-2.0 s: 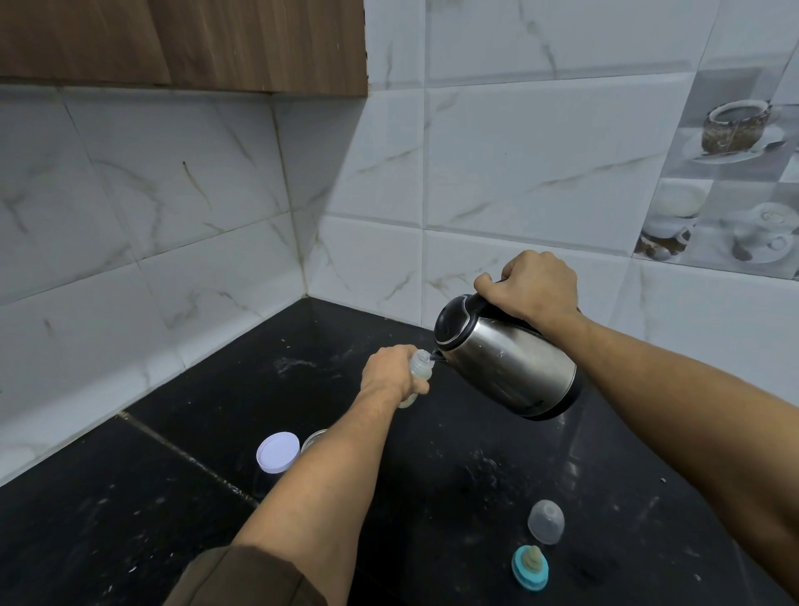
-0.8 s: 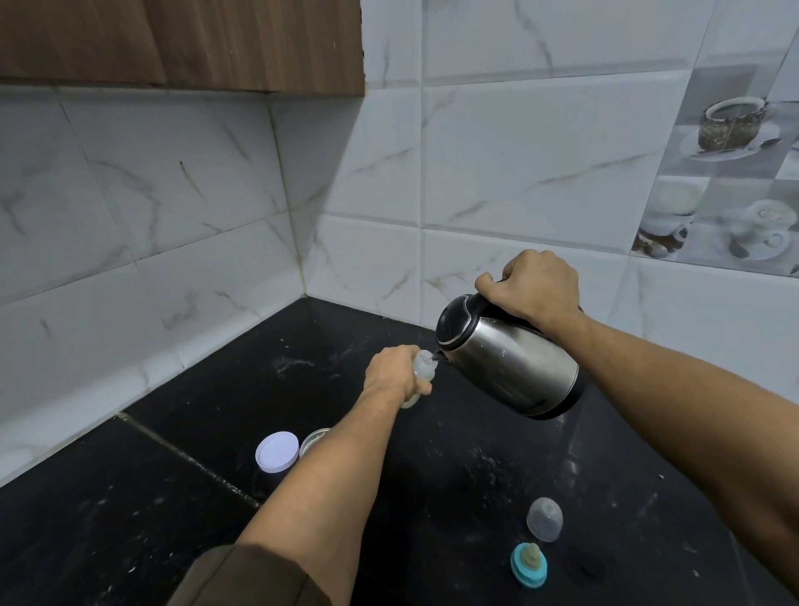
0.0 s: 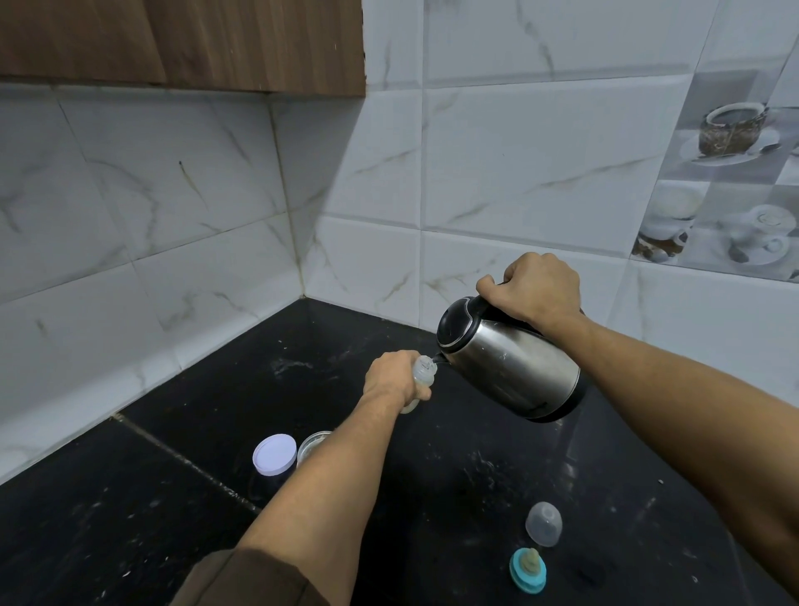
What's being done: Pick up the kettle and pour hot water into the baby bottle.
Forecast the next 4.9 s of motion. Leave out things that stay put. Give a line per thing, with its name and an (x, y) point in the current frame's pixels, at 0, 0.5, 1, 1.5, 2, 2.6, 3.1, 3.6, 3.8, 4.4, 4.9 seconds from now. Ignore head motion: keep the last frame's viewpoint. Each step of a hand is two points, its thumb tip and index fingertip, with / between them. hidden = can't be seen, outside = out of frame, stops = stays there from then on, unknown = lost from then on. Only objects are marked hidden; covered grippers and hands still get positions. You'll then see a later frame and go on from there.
stainless steel electric kettle: (511, 361) (513, 359) (515, 361) (515, 361) (515, 363) (517, 361) (516, 360) (517, 360) (517, 360) (515, 356) (511, 385)
clear baby bottle: (418, 384) (418, 384) (419, 384) (422, 383) (423, 383) (424, 384) (424, 385) (425, 384) (425, 385) (427, 371) (432, 405)
left hand: (425, 397)/(420, 374) (426, 396)/(420, 373) (427, 396)/(422, 373) (430, 395)/(425, 373) (432, 395)/(426, 372) (433, 396)/(426, 374) (432, 398)/(426, 375) (433, 395)/(428, 372) (433, 396)/(428, 374) (438, 377)/(429, 359) (443, 416)/(438, 396)
right hand: (493, 283)/(522, 297) (495, 282)/(524, 295) (496, 284)/(526, 297) (498, 283)/(528, 297) (497, 285)/(528, 298) (498, 283)/(529, 297) (498, 283)/(529, 296) (501, 283)/(529, 297) (501, 284)/(531, 298) (542, 282)/(564, 304) (549, 327)/(567, 348)

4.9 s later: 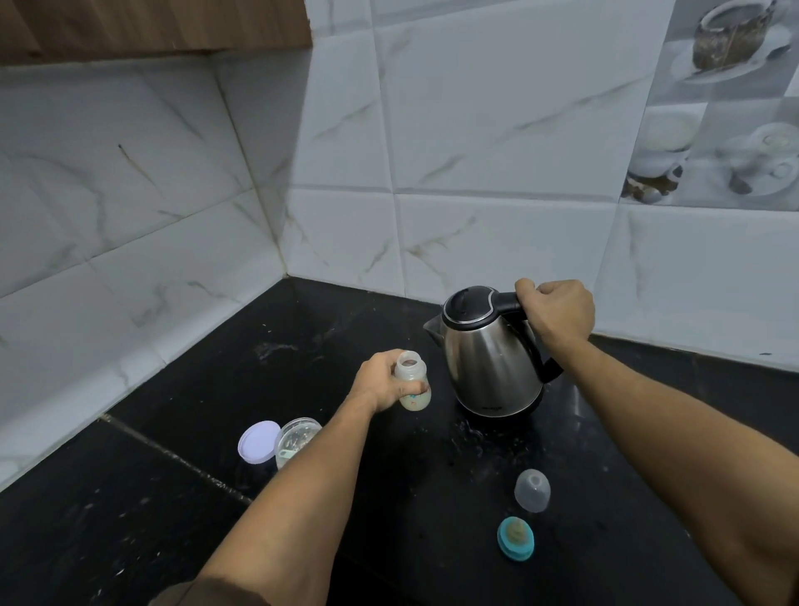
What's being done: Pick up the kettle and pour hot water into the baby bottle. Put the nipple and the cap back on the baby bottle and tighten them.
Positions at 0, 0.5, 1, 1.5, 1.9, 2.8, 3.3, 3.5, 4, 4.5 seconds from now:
stainless steel electric kettle: (492, 354) (484, 366) stops
clear baby bottle: (412, 381) (413, 400) (407, 407) (412, 421) (418, 454) (428, 484) stops
bottle nipple with teal ring: (516, 537) (516, 537) (516, 537) (516, 537) (516, 537) (479, 479) (429, 446) (422, 447) (420, 456) (419, 461)
left hand: (423, 392)/(418, 371) (422, 413)/(420, 388) (418, 418)/(415, 394) (421, 433)/(419, 405) (432, 462)/(424, 435) (454, 498)/(423, 456) (446, 496)/(425, 470) (445, 495)/(422, 472) (442, 495)/(421, 473) (445, 500)/(431, 466)
right hand: (527, 289)/(547, 311) (531, 308)/(546, 327) (540, 309)/(547, 331) (516, 331)/(518, 325) (491, 475)/(489, 466) (480, 494)/(477, 463) (426, 465)/(424, 431) (422, 466)/(416, 434) (418, 476)/(418, 449) (398, 461)/(444, 453)

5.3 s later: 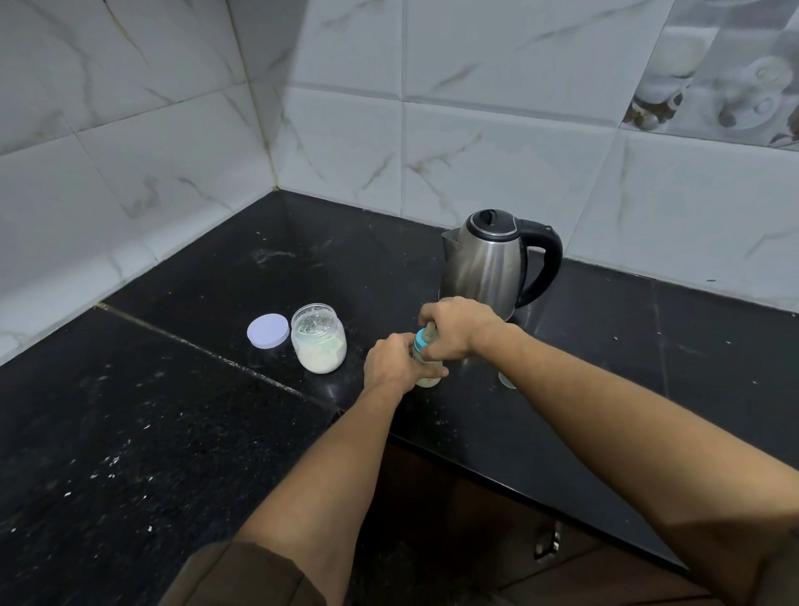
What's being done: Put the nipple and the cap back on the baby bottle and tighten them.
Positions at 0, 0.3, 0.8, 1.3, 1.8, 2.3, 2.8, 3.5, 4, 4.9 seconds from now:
clear baby bottle: (427, 366) (428, 366) (430, 367) (428, 366) (426, 367) (427, 372) (427, 370) (441, 364) stops
bottle nipple with teal ring: (426, 336) (425, 336) (426, 337) (424, 336) (423, 339) (421, 337) (420, 336) (442, 338) stops
translucent bottle cap: (507, 380) (507, 380) (507, 380) (507, 380) (507, 380) (507, 380) (507, 380) (513, 374) (491, 325) (447, 331)
left hand: (446, 371)/(424, 355) (445, 372)/(424, 355) (442, 372)/(424, 358) (440, 369)/(423, 362) (438, 369)/(422, 357) (438, 370)/(422, 362) (438, 367)/(421, 357) (462, 370)/(436, 350) (464, 375)/(437, 337) (456, 368)/(439, 357)
right hand: (421, 348)/(426, 327) (418, 341)/(441, 330) (423, 344)/(439, 329) (420, 343)/(434, 329) (420, 349)/(422, 328) (414, 339)/(432, 330) (416, 343)/(429, 327) (499, 361)/(507, 340) (491, 320)/(499, 313) (438, 340)/(441, 318)

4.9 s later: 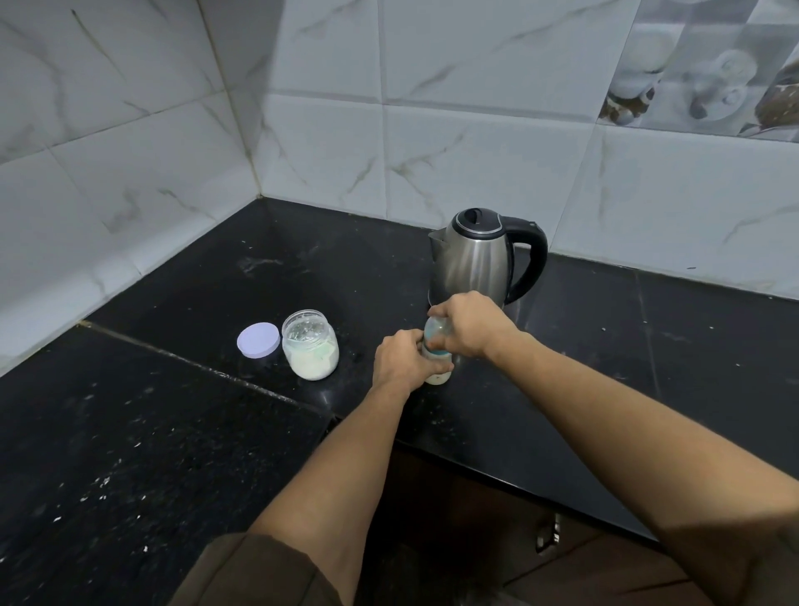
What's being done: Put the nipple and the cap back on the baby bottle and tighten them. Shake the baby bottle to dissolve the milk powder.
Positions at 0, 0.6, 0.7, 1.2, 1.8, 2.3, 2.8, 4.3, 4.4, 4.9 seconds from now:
clear baby bottle: (437, 364) (436, 359) (428, 330) (390, 252) (356, 113) (362, 34) (344, 17) outside outside outside
bottle nipple with teal ring: (437, 339) (437, 332) (427, 298) (384, 212) (370, 48) outside outside outside outside outside
translucent bottle cap: (438, 330) (444, 317) (431, 278) (355, 165) outside outside outside outside outside outside
left hand: (449, 367)/(432, 357) (445, 348)/(428, 340) (443, 324)/(422, 315) (391, 211)/(379, 234) (321, 149)/(320, 181) (325, 135)/(318, 160) (324, 122)/(317, 149) (321, 112)/(317, 149) stops
right hand: (431, 340)/(432, 317) (438, 354)/(435, 284) (430, 347)/(437, 259) (373, 241)/(382, 158) (360, 52)/outside outside outside outside outside outside

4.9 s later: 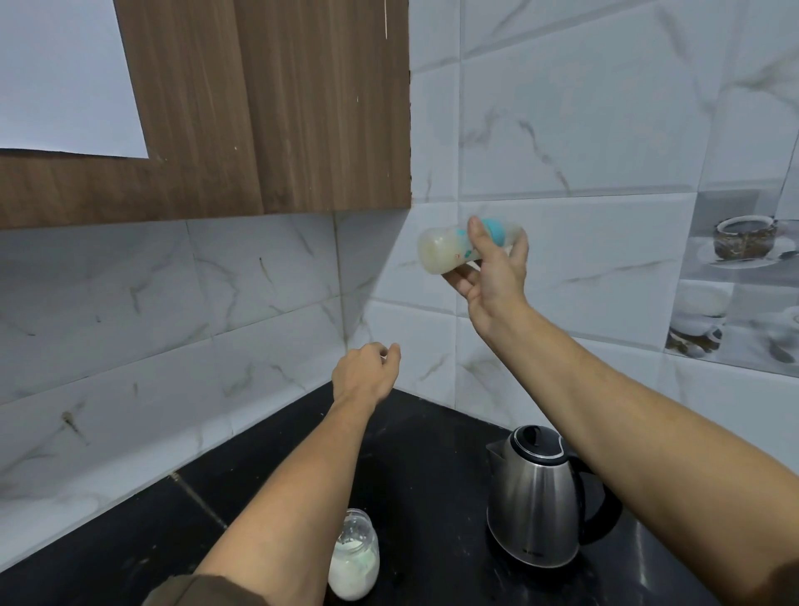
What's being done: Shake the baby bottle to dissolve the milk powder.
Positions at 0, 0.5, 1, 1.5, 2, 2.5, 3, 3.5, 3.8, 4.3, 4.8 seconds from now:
clear baby bottle: (448, 247) (461, 236) (455, 232) (458, 237) (455, 242) (464, 230) (467, 238) (444, 243) (421, 279) (418, 278) (424, 267)
bottle nipple with teal ring: (491, 234) (505, 224) (501, 216) (504, 220) (500, 218) (512, 223) (497, 238) (458, 236) (427, 235) (428, 231) (433, 228)
translucent bottle cap: (509, 232) (525, 224) (520, 214) (523, 218) (519, 211) (529, 223) (521, 239) (470, 229) (431, 221) (431, 218) (439, 218)
right hand: (462, 225)/(497, 223) (465, 218)/(503, 207) (475, 208)/(504, 205) (464, 220)/(497, 208) (470, 217)/(508, 203) (473, 214)/(503, 209) (489, 218)/(495, 231) (458, 219)/(446, 234) (433, 234)/(423, 234) (435, 229)/(428, 228) (436, 226)/(426, 229)

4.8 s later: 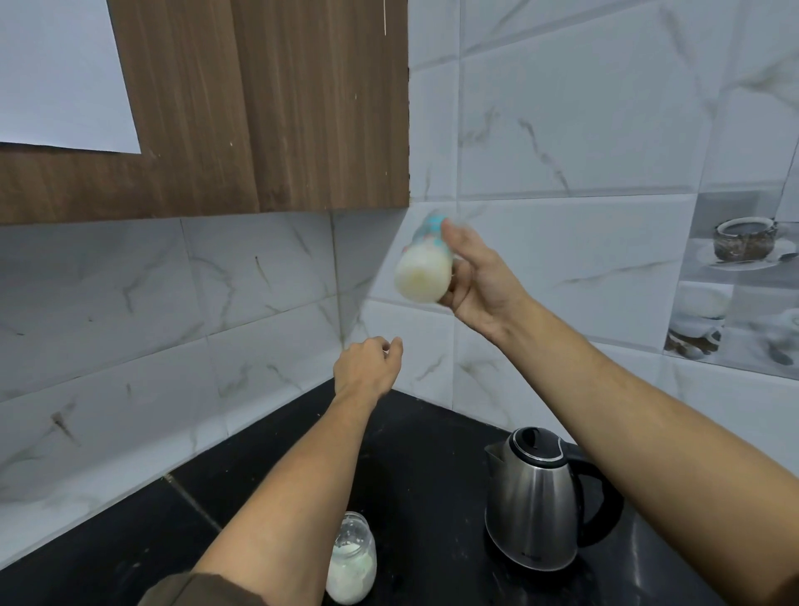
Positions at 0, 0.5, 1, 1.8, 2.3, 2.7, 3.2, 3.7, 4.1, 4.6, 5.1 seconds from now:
clear baby bottle: (424, 267) (422, 263) (432, 251) (413, 294) (414, 293) (438, 246) (451, 244) (469, 235) (448, 236) (446, 250) (426, 281)
bottle nipple with teal ring: (433, 227) (439, 225) (460, 220) (425, 242) (428, 239) (483, 219) (498, 225) (521, 226) (496, 205) (488, 213) (451, 227)
translucent bottle cap: (439, 217) (448, 215) (472, 212) (432, 222) (433, 220) (502, 214) (517, 224) (539, 229) (516, 198) (505, 202) (461, 209)
right hand: (437, 226)/(426, 229) (447, 220)/(440, 225) (452, 214)/(449, 213) (411, 267)/(434, 210) (416, 259)/(441, 208) (446, 223)/(482, 203) (479, 214)/(505, 213) (486, 212)/(513, 213) (479, 205)/(514, 197) (468, 212)/(503, 196) (444, 232)/(480, 199)

